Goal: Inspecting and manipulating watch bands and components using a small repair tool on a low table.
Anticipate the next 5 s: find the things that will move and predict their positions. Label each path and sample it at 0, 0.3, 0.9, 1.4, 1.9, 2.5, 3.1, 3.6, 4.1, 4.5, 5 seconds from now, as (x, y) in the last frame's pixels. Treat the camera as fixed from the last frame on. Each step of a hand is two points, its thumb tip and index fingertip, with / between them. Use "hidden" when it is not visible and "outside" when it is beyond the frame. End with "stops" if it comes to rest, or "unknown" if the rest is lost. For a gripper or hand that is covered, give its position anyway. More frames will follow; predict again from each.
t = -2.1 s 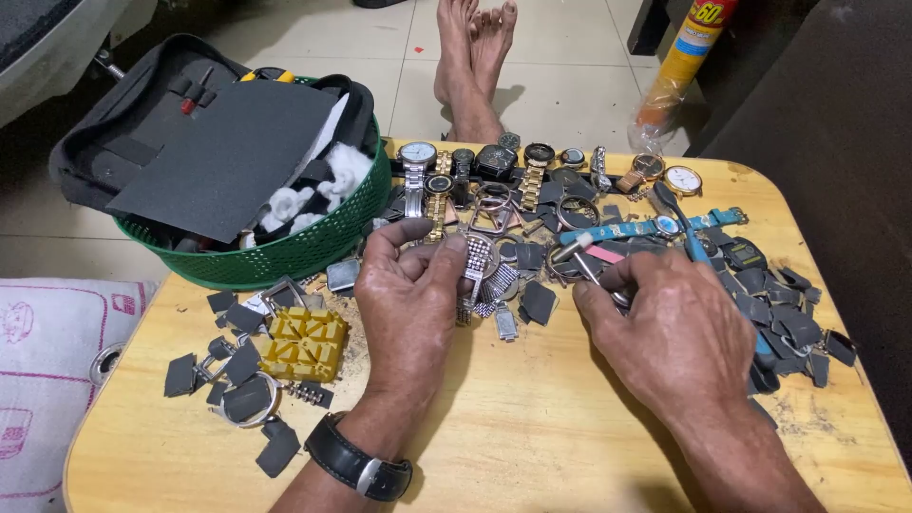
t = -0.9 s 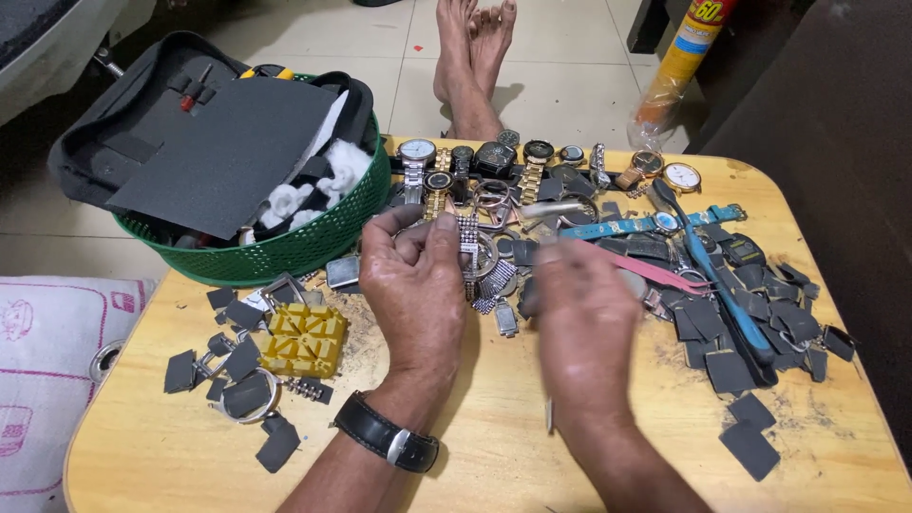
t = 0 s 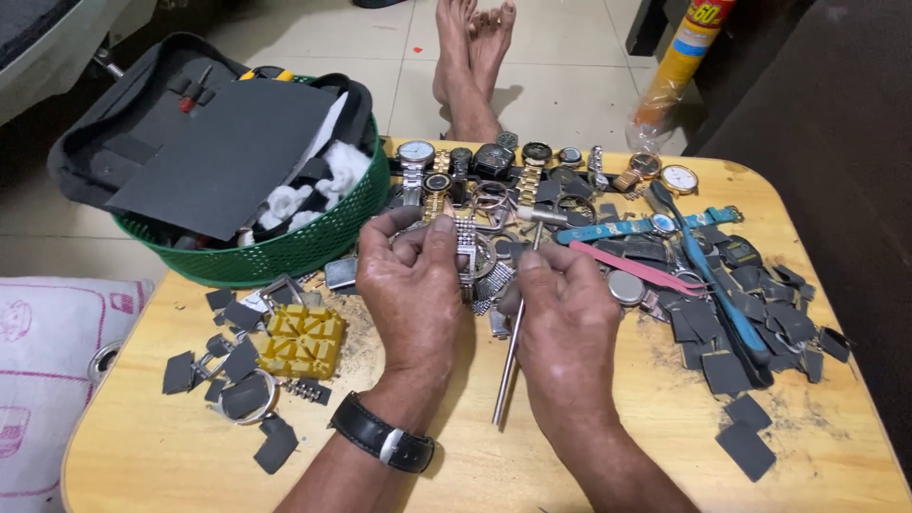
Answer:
small metal watch hammer: (519, 313) (503, 327) (503, 329) (533, 312) (562, 311) stops
rectangular watch case with studded links: (465, 256) (463, 256) (465, 255) (476, 258) (519, 272) (526, 273) (518, 283) (518, 283) (524, 280) (526, 274) (512, 270)
left hand: (447, 229)/(418, 208) (447, 229)/(418, 209) (448, 229)/(422, 208) (463, 234)/(437, 205) (518, 249)/(504, 230) (535, 261)/(541, 241) (511, 262)/(516, 258) (508, 249)/(514, 245) (519, 247)/(539, 254) (509, 252)/(532, 272) (482, 254)/(507, 259)
right hand: (526, 265)/(526, 248) (497, 279)/(495, 272) (499, 280)/(492, 274) (516, 256)/(512, 253) (546, 237)/(539, 249) (541, 247)/(534, 273) (534, 253)/(525, 264) (537, 242)/(525, 268) (549, 235)/(535, 266) (543, 233)/(534, 261) (532, 240)/(520, 269)

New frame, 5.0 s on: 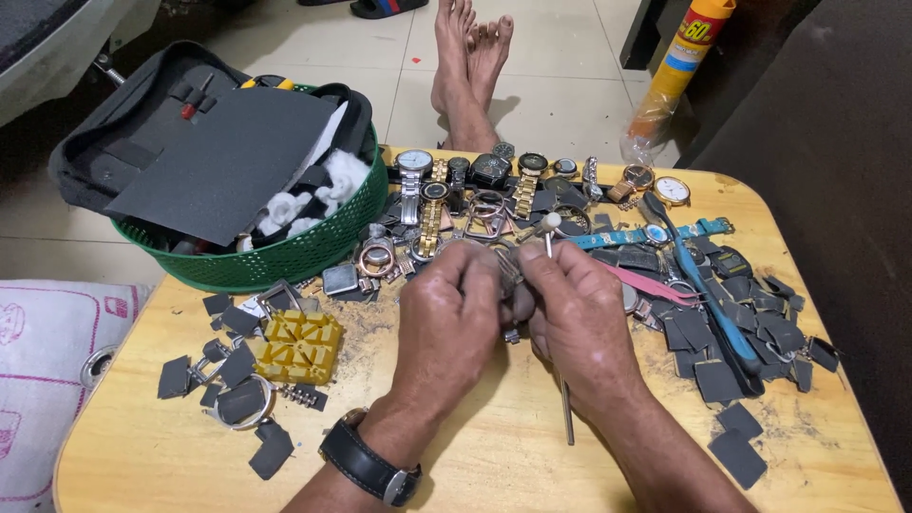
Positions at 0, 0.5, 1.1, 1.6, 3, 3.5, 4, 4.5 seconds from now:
rectangular watch case with studded links: (510, 278) (515, 290) (502, 291) (506, 286) (491, 276) (488, 274) stops
left hand: (480, 263)/(505, 267) (512, 266)/(501, 241) (488, 246)/(502, 261) (499, 246)/(496, 246) (486, 232)/(503, 251) (463, 229)/(486, 260) (456, 229)/(481, 259) (453, 227)/(479, 255)
right hand: (530, 249)/(518, 277) (530, 248)/(524, 265) (524, 254)/(515, 282) (525, 255)/(519, 280) (532, 254)/(504, 272) (535, 253)/(510, 267) (549, 249)/(517, 275) (535, 255)/(507, 278)

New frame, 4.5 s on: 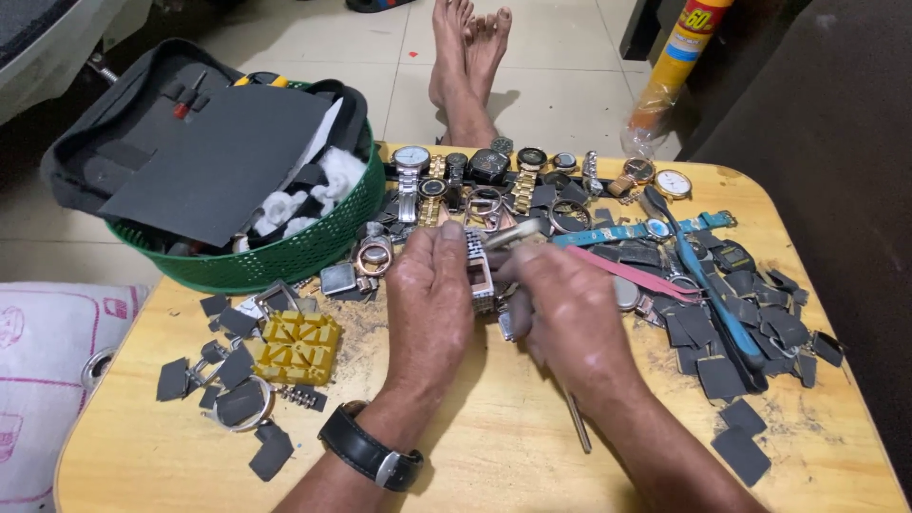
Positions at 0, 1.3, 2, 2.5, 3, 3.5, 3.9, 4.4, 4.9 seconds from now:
small metal watch hammer: (549, 335) (536, 341) (543, 329) (554, 329) (549, 326) (556, 323) (577, 311) (620, 239) (593, 261)
rectangular watch case with studded links: (479, 274) (477, 275) (485, 271) (510, 272) (509, 274) (507, 273) (497, 270) (461, 250) (424, 222)
left hand: (447, 225)/(474, 254) (449, 224)/(475, 251) (459, 224)/(483, 255) (498, 254)/(502, 237) (499, 256)/(496, 235) (487, 256)/(492, 237) (507, 263)/(505, 249) (465, 249)/(467, 228) (428, 228)/(416, 191)
right hand: (531, 253)/(503, 277) (520, 254)/(501, 279) (525, 241)/(516, 261) (542, 229)/(527, 261) (531, 236)/(518, 267) (533, 236)/(517, 262) (542, 243)/(533, 258) (626, 249)/(622, 222) (602, 259)/(595, 249)

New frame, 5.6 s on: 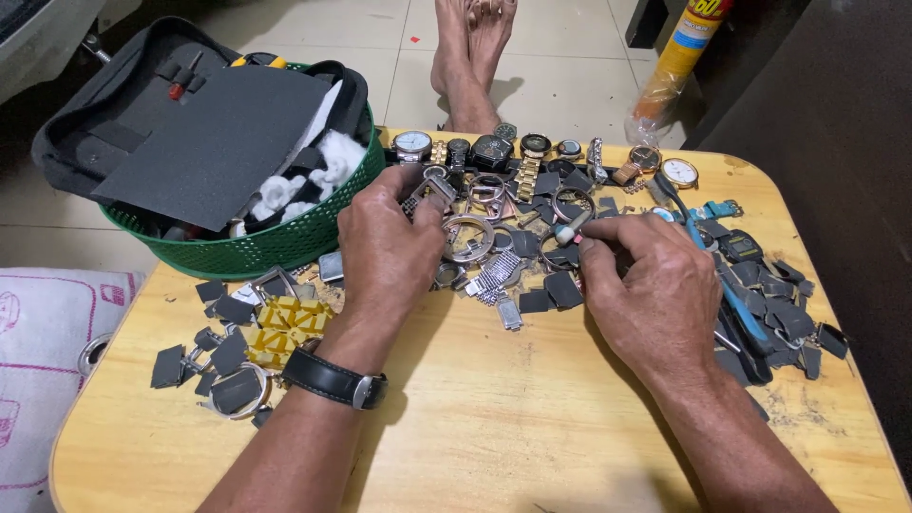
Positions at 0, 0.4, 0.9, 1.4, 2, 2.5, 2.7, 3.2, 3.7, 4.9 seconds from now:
small metal watch hammer: (601, 252) (672, 303) stops
rectangular watch case with studded links: (429, 197) (437, 206) (438, 219) stops
silver link watch band: (507, 308) (507, 308) (507, 308) (507, 308) (507, 308) (507, 308) (507, 308) (486, 320) (484, 319) (483, 305)
large round rose-gold watch case: (466, 238) (466, 238) (502, 234) (511, 244) (515, 254) (518, 258) stops
left hand: (431, 209)/(424, 174) (414, 200)/(420, 167) (413, 215)/(428, 197) (468, 287)/(450, 267) (461, 280)/(455, 291) (465, 260)/(446, 265) (463, 256)/(446, 262) (459, 285)/(446, 277) (451, 246)/(442, 251) (479, 336)/(465, 328)
right hand: (597, 245)/(590, 235) (518, 261)/(503, 240) (540, 241)/(544, 247) (527, 270)/(524, 270) (522, 289)/(521, 283) (528, 295)/(523, 291) (537, 292)/(527, 288) (532, 280)/(526, 267) (490, 316)/(509, 317) (619, 228)/(627, 203)

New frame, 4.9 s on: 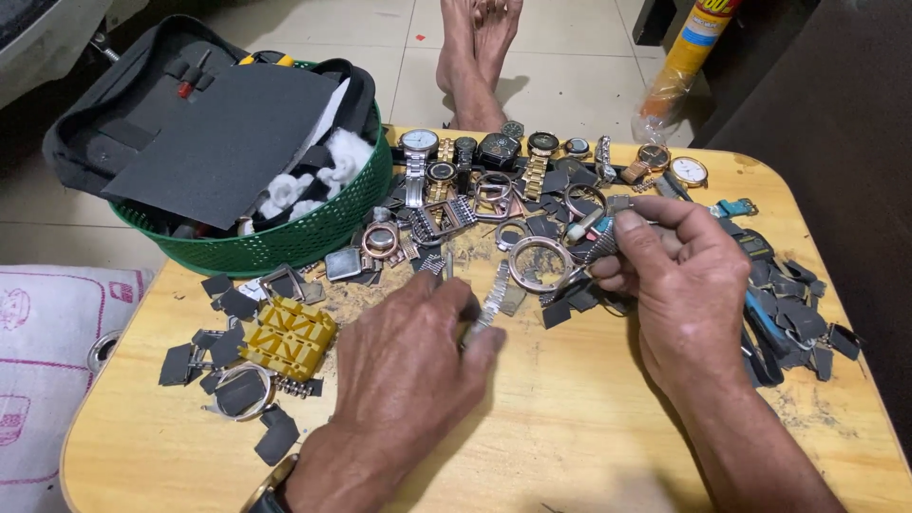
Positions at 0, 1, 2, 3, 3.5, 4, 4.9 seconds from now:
silver link watch band: (490, 302) (477, 260) (469, 296) stops
small round watch case with mesh links: (604, 249) (566, 264) hidden hidden hidden hidden (568, 269)
square silver watch case back: (343, 262) (343, 262) hidden (337, 264) (374, 241) stops
left hand: (485, 334)/(471, 326) (456, 267)/(460, 245) (406, 256)/(397, 227) (357, 250)/(350, 261) (355, 272)/(356, 261) (367, 278)/(364, 275) (373, 230)/(407, 219)
right hand: (627, 226)/(635, 202) (589, 242)/(595, 208) (521, 277)/(519, 257) (514, 285)/(509, 265) (515, 283)/(507, 266) (514, 282)/(508, 265) (603, 273)/(589, 259)

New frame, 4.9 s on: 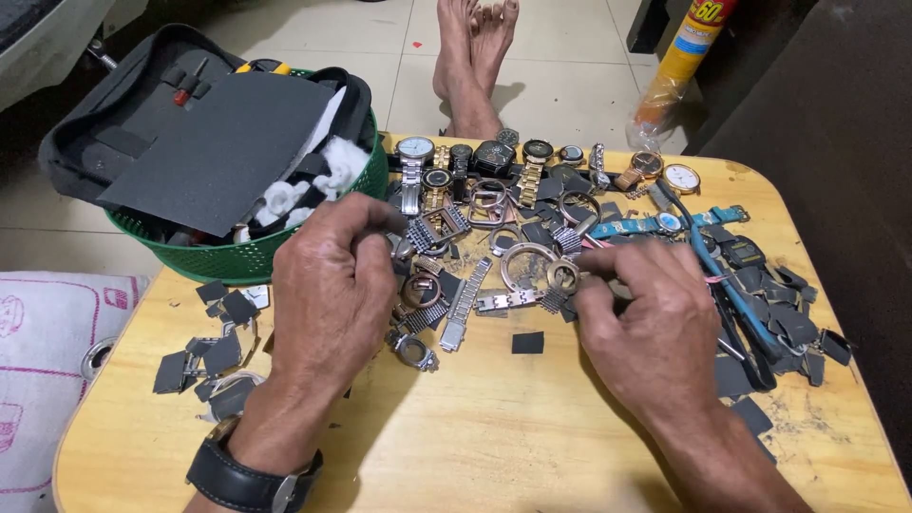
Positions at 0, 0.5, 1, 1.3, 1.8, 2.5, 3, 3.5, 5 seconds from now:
small metal watch hammer: (613, 249) (613, 249) (613, 249) (613, 249) (613, 249) (613, 249) (613, 249) (652, 250) (676, 259)
small gold watch case: hidden hidden (572, 356) (553, 300) (543, 288) (554, 296) (555, 296) (637, 337) (598, 299)
pink tweezers: (610, 244) (610, 244) (610, 244) (610, 244) (610, 244) (610, 244) (610, 244) (610, 244) (697, 237)
left hand: (368, 240)/(403, 228) (512, 326)/(515, 319) (556, 353)/(557, 368) (548, 303)/(546, 322) (542, 293)/(550, 271) (542, 292)/(548, 293) (540, 280)/(547, 279) (615, 328)/(614, 337) (587, 309)/(584, 316)
right hand: (597, 281)/(584, 268) (568, 312)/(590, 293) (572, 308)/(593, 309) (605, 280)/(617, 287) (557, 300)/(562, 274) (581, 287)/(588, 261) (641, 289)/(655, 290) (686, 272)/(693, 281) (658, 265)/(681, 264)

